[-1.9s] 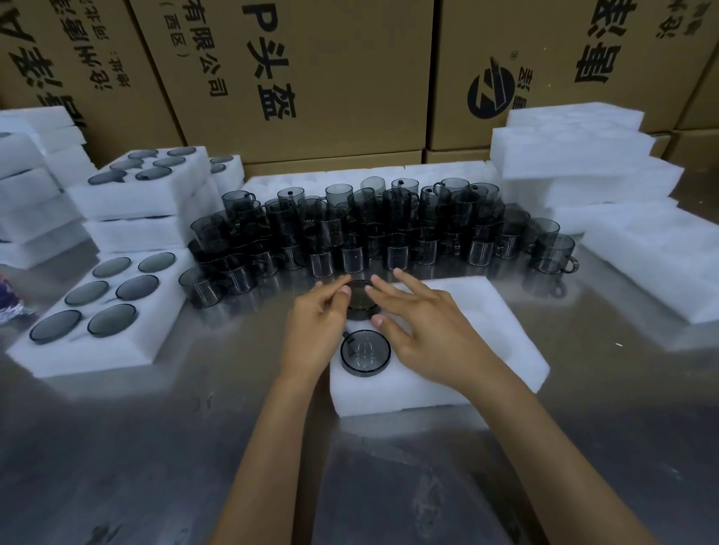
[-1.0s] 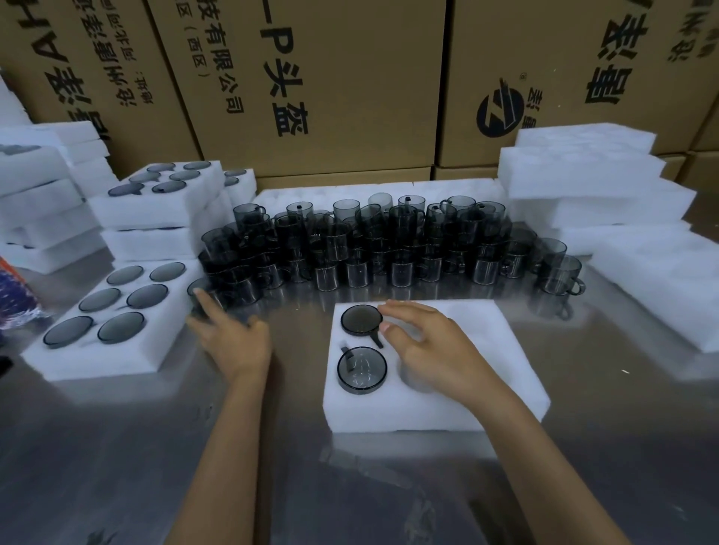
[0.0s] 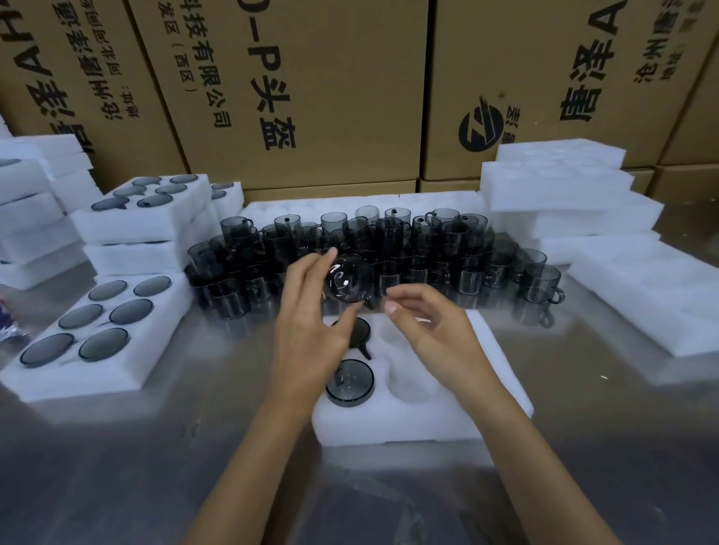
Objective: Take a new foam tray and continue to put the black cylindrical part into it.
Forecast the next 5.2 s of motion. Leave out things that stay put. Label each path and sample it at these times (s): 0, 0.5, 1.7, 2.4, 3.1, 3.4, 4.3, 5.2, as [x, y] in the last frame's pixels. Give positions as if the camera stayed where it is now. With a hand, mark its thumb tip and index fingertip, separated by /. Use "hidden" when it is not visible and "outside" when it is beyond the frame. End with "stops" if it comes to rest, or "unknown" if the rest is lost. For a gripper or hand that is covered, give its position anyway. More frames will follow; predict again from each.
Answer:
smoky black glass mug: [349, 279] [374, 290] [402, 330] [398, 331] [406, 328] stops
smoky black glass mug: [540, 284] [540, 284] [540, 284] [540, 284] [540, 284] [540, 284] [534, 294] [410, 282]
left hand: [355, 304]/[335, 248] [367, 314]/[360, 261] [384, 327]/[390, 293] [388, 334]/[392, 305] [387, 315]/[398, 311] [383, 316]/[397, 310] [381, 317]/[397, 310] [415, 306]/[393, 242]
right hand: [388, 305]/[384, 295] [386, 317]/[389, 316] [416, 326]/[404, 309] [413, 346]/[403, 300] [416, 335]/[408, 296] [492, 301]/[498, 272] [534, 303]/[535, 314] [424, 317]/[433, 317]

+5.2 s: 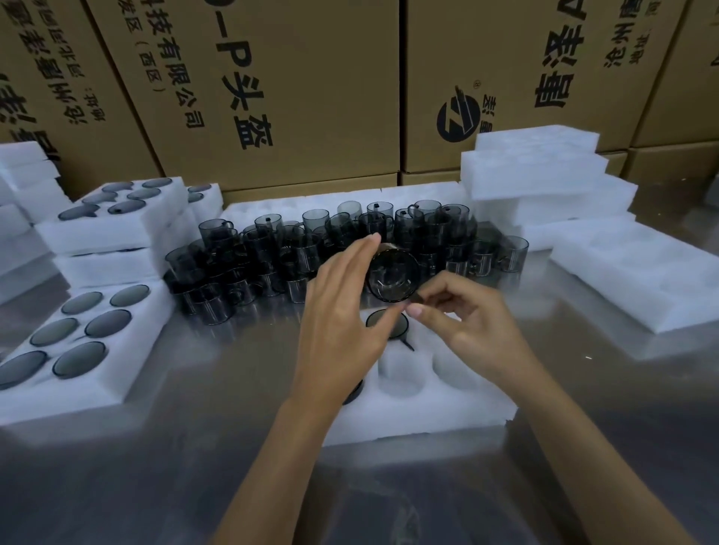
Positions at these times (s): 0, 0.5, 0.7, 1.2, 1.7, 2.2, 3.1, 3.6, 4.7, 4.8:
smoky black glass mug: [393, 275] [451, 289] [446, 304] [448, 312] [448, 317] [436, 320] stops
smoky black glass mug: [481, 262] [481, 262] [481, 262] [481, 262] [481, 262] [481, 262] [479, 270] [482, 258] [406, 306] [407, 318]
left hand: [400, 299]/[373, 236] [458, 320]/[440, 266] [455, 319]/[433, 274] [450, 323]/[421, 275] [430, 317]/[418, 289] [427, 316]/[422, 292] [428, 317]/[423, 293] [388, 301]/[395, 269] [417, 328]/[404, 280] [411, 344]/[407, 306]
right hand: [410, 310]/[419, 310] [466, 270]/[475, 315] [456, 283]/[464, 301] [451, 296]/[446, 305] [447, 310]/[445, 300] [480, 280]/[491, 264] [472, 277]/[472, 278] [500, 279]/[501, 272] [431, 290]/[424, 285] [425, 296]/[416, 292]

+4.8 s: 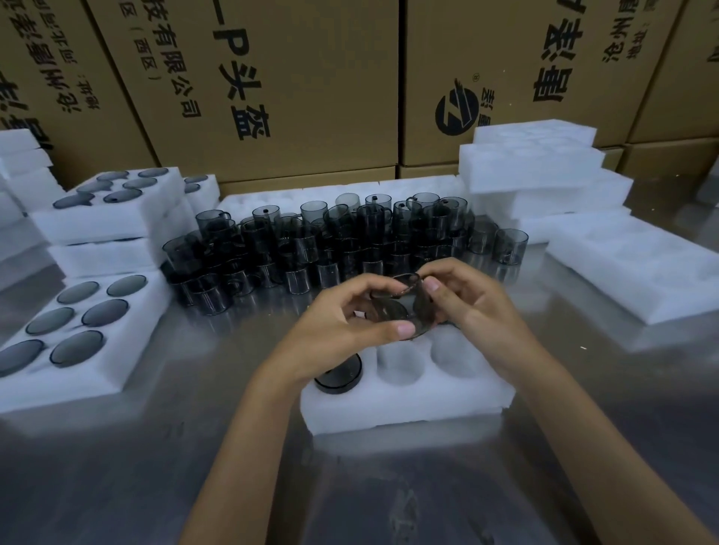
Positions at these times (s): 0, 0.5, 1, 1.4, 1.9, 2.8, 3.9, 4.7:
smoky black glass mug: [407, 306] [387, 321] [400, 355] [398, 362] stops
smoky black glass mug: [449, 266] [449, 266] [449, 266] [449, 266] [449, 266] [468, 268] [412, 284] [462, 347]
left hand: [411, 331]/[406, 295] [427, 356]/[399, 307] [406, 357]/[408, 330] [381, 354]/[349, 283] [373, 316]/[362, 289] [388, 313]/[397, 277] [404, 316]/[392, 262] [441, 330]/[450, 312]
right hand: [425, 285]/[415, 282] [399, 325]/[393, 305] [402, 332]/[397, 331] [399, 344]/[392, 298] [466, 287]/[465, 277] [451, 283]/[474, 251] [390, 316]/[407, 256] [463, 379]/[437, 316]

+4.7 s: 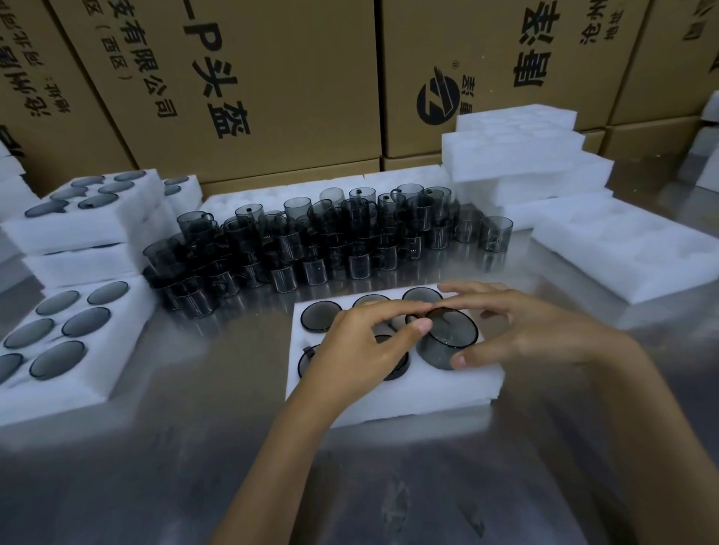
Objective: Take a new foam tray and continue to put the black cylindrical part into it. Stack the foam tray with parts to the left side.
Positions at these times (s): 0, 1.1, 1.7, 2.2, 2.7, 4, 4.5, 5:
white foam tray: [393, 357] [393, 357] [392, 355] [381, 353] [383, 358] outside [0, 321] [32, 316]
smoky black glass mug: [320, 316] [320, 316] [320, 316] [320, 316] [337, 295] [88, 251] [93, 259] [94, 259]
smoky black glass mug: [371, 302] [371, 302] [371, 302] [376, 303] [382, 303] [65, 290] stops
smoky black glass mug: [421, 297] [421, 297] [421, 297] [421, 297] [425, 319] [21, 339] [27, 324] [26, 324]
smoky black glass mug: [393, 360] hidden hidden hidden [348, 335] outside outside outside
smoky black glass mug: [447, 337] [444, 343] [441, 345] [441, 345] [398, 354] outside outside outside
left hand: [426, 321]/[434, 303] [422, 334]/[435, 303] [421, 333]/[432, 289] [411, 312]/[416, 281] [305, 282]/[325, 273] unknown
right hand: [449, 369]/[422, 307] [438, 323]/[425, 287] [437, 328]/[429, 291] [433, 300]/[427, 288] [465, 273]/[428, 327] [79, 295]/[102, 302] [81, 274]/[126, 298] [246, 243]/[245, 261]

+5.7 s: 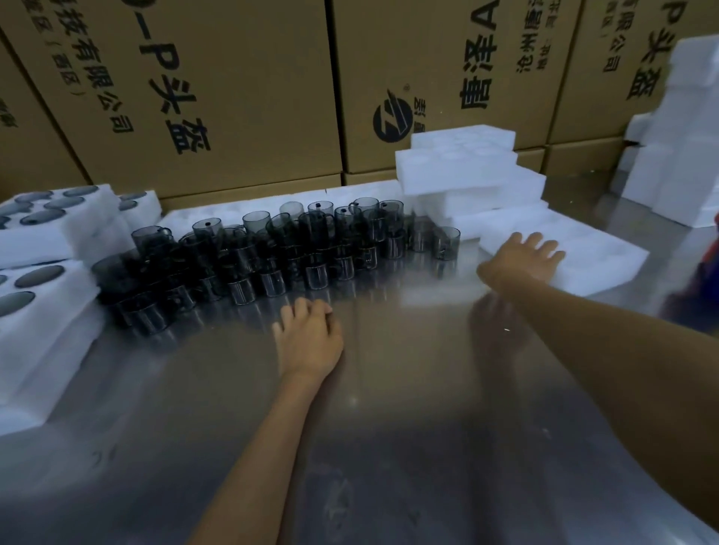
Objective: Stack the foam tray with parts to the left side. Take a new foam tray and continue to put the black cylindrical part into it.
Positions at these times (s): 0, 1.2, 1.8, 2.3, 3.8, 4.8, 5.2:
white foam tray: [565, 249] [320, 341] [292, 345] [309, 349] [343, 366] stops
smoky black glass mug: [246, 260] [246, 260] [246, 260] [246, 258] [268, 314] [273, 329] [273, 329]
left hand: [330, 312]/[328, 308] [270, 304]/[260, 288] [238, 313]/[236, 291] [254, 316]/[256, 292] [282, 337]/[273, 299] [272, 334]/[273, 313] [253, 314]/[247, 295]
right hand: [490, 265]/[519, 241] [360, 345]/[350, 348] [285, 253]/[271, 259] [247, 259]/[250, 257] [285, 308]/[279, 293] [290, 326]/[281, 307] [290, 325]/[280, 308]

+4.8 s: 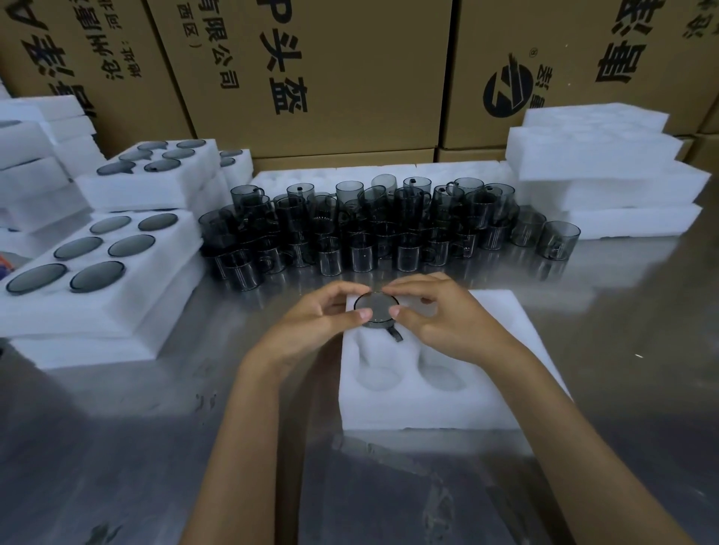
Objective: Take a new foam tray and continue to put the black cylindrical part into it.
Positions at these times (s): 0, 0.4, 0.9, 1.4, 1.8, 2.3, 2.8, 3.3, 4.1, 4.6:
smoky black glass mug: [329, 260] [329, 260] [329, 266] [354, 243] [418, 269] [417, 286] [435, 301] [435, 309] stops
left hand: [370, 314]/[373, 291] [349, 288]/[343, 268] [332, 275]/[331, 256] [369, 264]/[342, 243] [410, 299]/[415, 241] [409, 313]/[411, 249] [419, 316]/[426, 273] [438, 323]/[424, 275] [379, 271]/[387, 252] [370, 268]/[356, 261]
right hand: [389, 308]/[380, 286] [389, 307]/[378, 288] [397, 293]/[381, 291] [411, 282]/[406, 253] [441, 294]/[424, 226] [439, 300]/[458, 294] [446, 305]/[455, 320] [450, 302]/[444, 291] [450, 301]/[446, 294] [454, 298]/[449, 294]

